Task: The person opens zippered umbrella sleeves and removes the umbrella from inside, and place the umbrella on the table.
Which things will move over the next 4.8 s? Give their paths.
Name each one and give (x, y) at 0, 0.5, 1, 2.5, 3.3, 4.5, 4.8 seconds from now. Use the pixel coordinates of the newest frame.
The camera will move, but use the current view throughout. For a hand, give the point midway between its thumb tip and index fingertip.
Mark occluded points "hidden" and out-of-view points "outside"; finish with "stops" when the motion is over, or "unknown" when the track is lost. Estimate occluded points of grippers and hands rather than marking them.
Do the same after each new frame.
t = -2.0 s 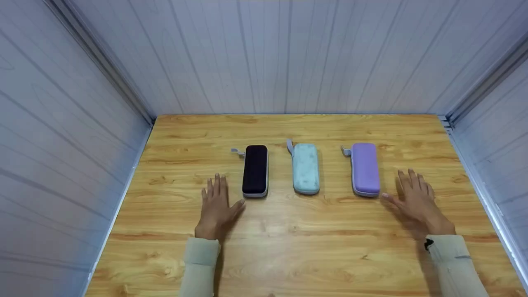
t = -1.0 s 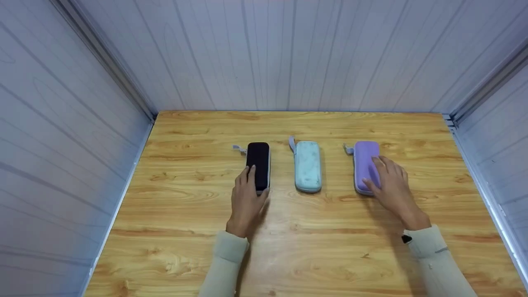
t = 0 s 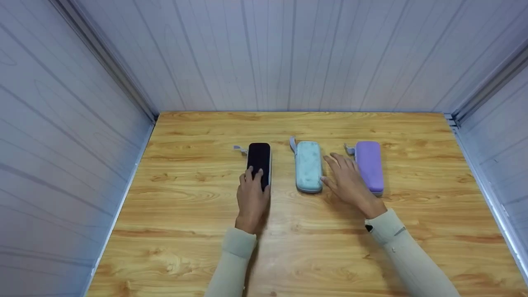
right hand: (320, 165) (311, 162) (302, 160) (291, 158) (286, 157) stops

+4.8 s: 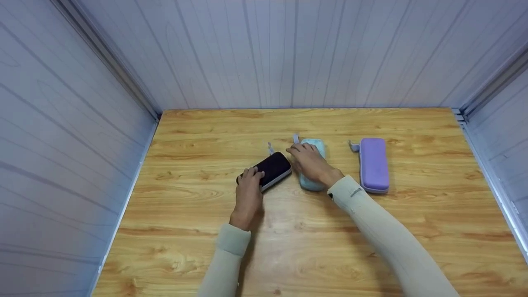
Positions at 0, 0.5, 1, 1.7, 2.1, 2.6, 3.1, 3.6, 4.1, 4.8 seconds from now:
right hand: (286, 154) (287, 156) (286, 158) (283, 162) (282, 164) (283, 162) (284, 164) (282, 162) (284, 162) (289, 163)

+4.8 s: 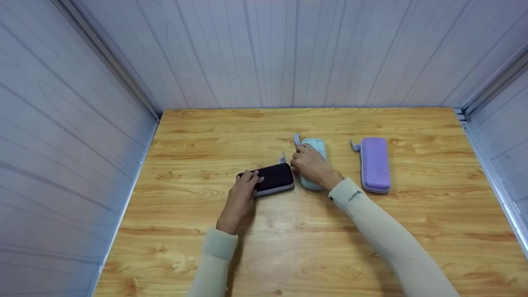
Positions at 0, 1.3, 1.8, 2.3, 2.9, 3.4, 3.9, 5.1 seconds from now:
right hand: (290, 162) (291, 164) (292, 166) (292, 167) (291, 165) (286, 167) (282, 170) (280, 172)

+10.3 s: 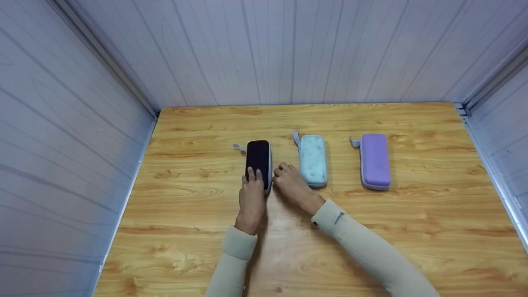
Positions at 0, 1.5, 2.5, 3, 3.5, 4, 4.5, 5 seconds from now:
left hand: (254, 176) (257, 175) (258, 174) (262, 174) (260, 174) (265, 172) (264, 176) (261, 176)

